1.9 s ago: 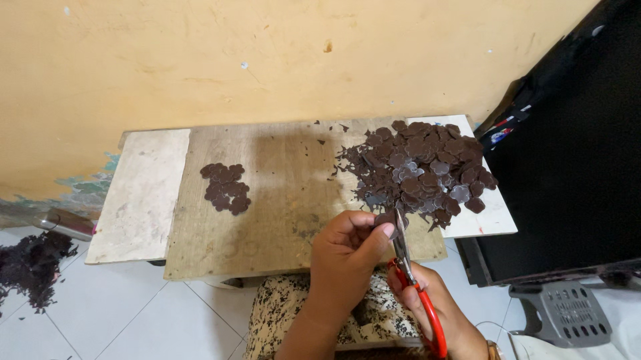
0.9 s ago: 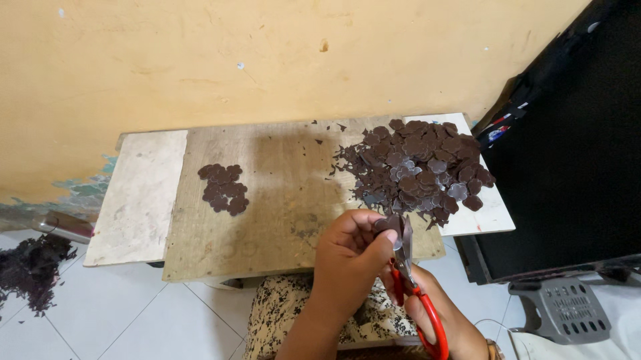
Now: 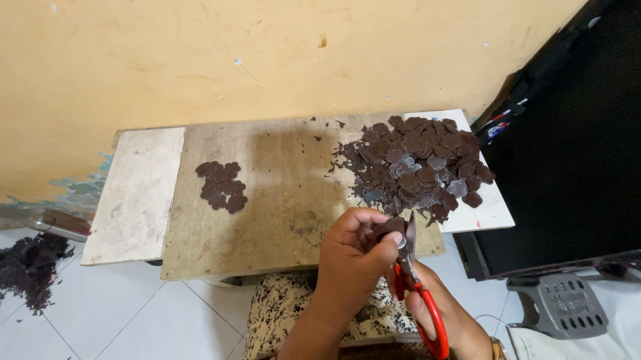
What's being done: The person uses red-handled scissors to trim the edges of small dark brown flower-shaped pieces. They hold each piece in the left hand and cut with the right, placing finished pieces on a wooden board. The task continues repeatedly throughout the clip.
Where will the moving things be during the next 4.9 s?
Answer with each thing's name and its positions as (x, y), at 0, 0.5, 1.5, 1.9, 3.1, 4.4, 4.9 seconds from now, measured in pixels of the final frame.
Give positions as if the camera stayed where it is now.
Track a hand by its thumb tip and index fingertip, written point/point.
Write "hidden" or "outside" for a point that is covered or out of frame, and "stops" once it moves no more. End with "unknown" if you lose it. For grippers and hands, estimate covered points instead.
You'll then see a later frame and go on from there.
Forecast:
red-handled scissors: (414, 280) (415, 277) (422, 281) (427, 281) (419, 272) (411, 274) (407, 273)
dark brown flower-shaped piece: (391, 230) (391, 225) (404, 240) (407, 238) (405, 235) (387, 229) (378, 225)
left hand: (396, 238)/(388, 226) (396, 237)/(387, 216) (407, 244)/(399, 239) (404, 245)/(398, 241) (404, 235)/(392, 239) (386, 227)/(379, 229) (380, 224)/(373, 223)
right hand: (415, 291)/(391, 285) (419, 289)/(389, 282) (429, 293)/(390, 261) (439, 297)/(392, 274) (420, 277)/(384, 251) (414, 281)/(396, 293) (405, 277)/(392, 292)

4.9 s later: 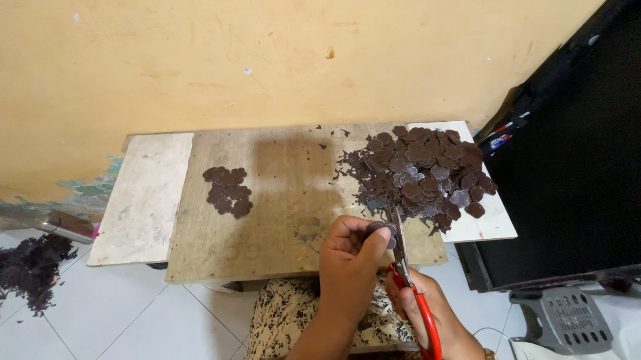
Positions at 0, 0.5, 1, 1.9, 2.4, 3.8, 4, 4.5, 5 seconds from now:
dark brown flower-shaped piece: (382, 233) (380, 228) (383, 233) (387, 217) (388, 225) (390, 225) (391, 225) (383, 226) (385, 231)
left hand: (383, 232)/(376, 231) (384, 233)/(376, 224) (391, 241)/(382, 229) (386, 231)/(386, 231) (391, 235)/(382, 242) (393, 236)/(382, 242) (394, 236)/(383, 242) (386, 238)/(375, 242) (387, 244)/(378, 247)
right hand: (407, 285)/(395, 300) (403, 281)/(394, 299) (411, 285)/(395, 299) (408, 278)/(393, 291) (410, 283)/(387, 290) (409, 288)/(390, 293) (411, 288)/(392, 295) stops

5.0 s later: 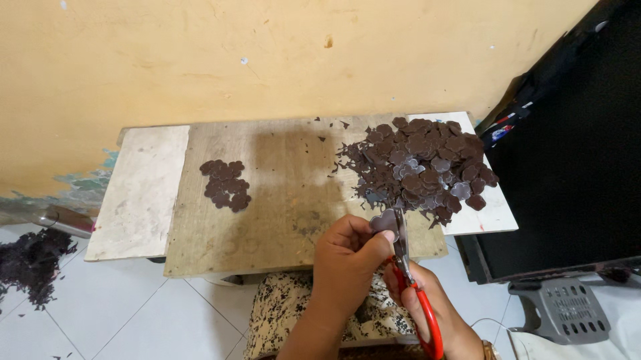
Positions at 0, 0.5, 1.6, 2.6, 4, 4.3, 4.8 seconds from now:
red-handled scissors: (410, 279) (409, 280) (409, 285) (408, 282) (443, 320) (436, 310) (437, 313)
dark brown flower-shaped piece: (385, 224) (383, 225) (386, 230) (385, 227) (419, 271) (416, 264) (411, 261)
left hand: (387, 237)/(377, 240) (382, 236)/(374, 240) (386, 239)/(378, 241) (384, 238)/(380, 234) (425, 282)/(419, 274) (419, 276)/(414, 271) (411, 268)/(408, 263)
right hand: (411, 285)/(391, 291) (409, 283)/(398, 295) (412, 292)/(391, 292) (408, 290)/(389, 291) (461, 345)/(411, 286) (449, 332)/(410, 290) (447, 334)/(404, 290)

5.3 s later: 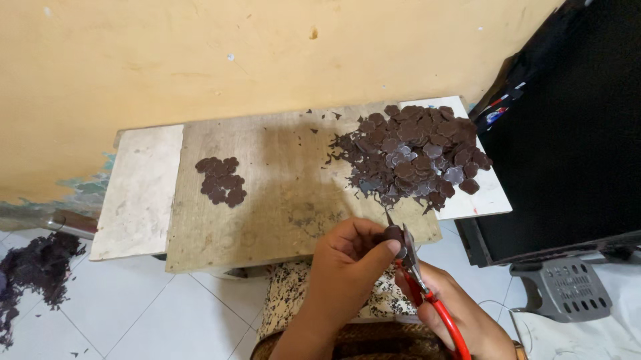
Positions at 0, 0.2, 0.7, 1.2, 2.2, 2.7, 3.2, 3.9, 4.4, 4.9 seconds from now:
dark brown flower-shaped piece: (395, 239) (394, 239) (395, 236) (392, 234) (381, 235) (384, 234) (391, 241) (396, 250) (401, 254) (401, 260)
left hand: (393, 245)/(390, 240) (398, 249)/(391, 245) (396, 242)/(390, 240) (395, 242)/(387, 240) (384, 246)/(381, 237) (389, 245)/(382, 234) (393, 249)/(384, 239) (396, 255)/(388, 250) (396, 255)/(386, 251) (397, 260)/(392, 255)
right hand: (418, 293)/(391, 265) (415, 293)/(390, 255) (424, 300)/(405, 255) (423, 294)/(404, 258) (416, 299)/(382, 282) (416, 296)/(393, 284) (423, 302)/(390, 264) (422, 300)/(393, 262) (427, 305)/(385, 275) (435, 309)/(392, 276)

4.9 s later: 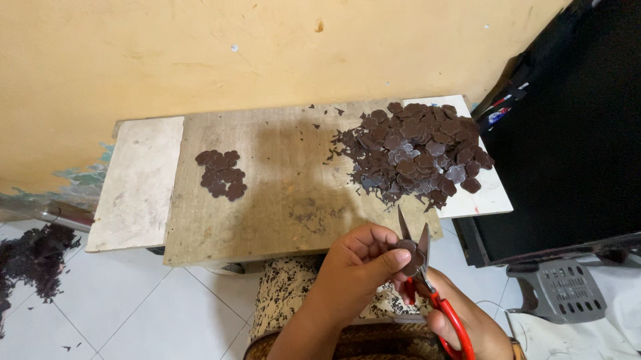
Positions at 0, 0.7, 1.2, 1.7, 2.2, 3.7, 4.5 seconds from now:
red-handled scissors: (426, 286) (423, 284) (420, 280) (417, 279) (415, 276) stops
dark brown flower-shaped piece: (407, 255) (405, 254) (401, 247) (397, 245) (390, 241) (378, 233) (377, 230)
left hand: (403, 254)/(398, 250) (402, 254)/(398, 249) (399, 247)/(394, 242) (396, 245)/(391, 240) (390, 238)/(389, 236) (385, 233)/(385, 236) (385, 235)/(382, 231)
right hand: (442, 303)/(396, 272) (438, 306)/(398, 268) (429, 296)/(391, 267) (424, 291)/(396, 287) (420, 287)/(410, 294) (413, 280)/(392, 287) (412, 282)/(387, 281)

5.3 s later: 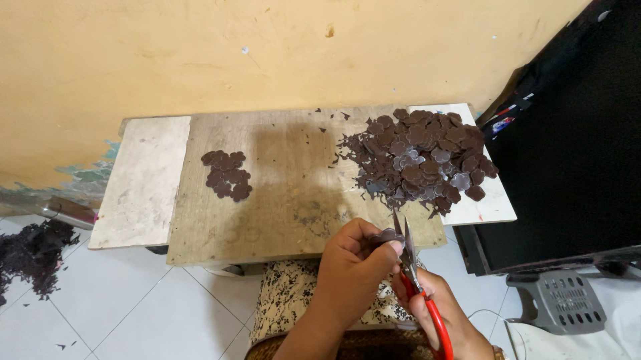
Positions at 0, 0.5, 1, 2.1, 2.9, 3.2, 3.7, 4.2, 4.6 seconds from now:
left hand: (394, 245)/(387, 247) (394, 246)/(387, 245) (387, 241)/(388, 234) (396, 248)/(395, 240) (396, 252)/(395, 242) (397, 249)/(396, 242) (395, 247)/(391, 238) (391, 243)/(387, 234) (388, 241)/(377, 226)
right hand: (421, 293)/(392, 290) (420, 294)/(394, 293) (407, 291)/(392, 287) (416, 299)/(384, 283) (416, 302)/(384, 277) (420, 295)/(383, 284) (420, 295)/(397, 303) (420, 296)/(400, 304) (419, 295)/(402, 305)

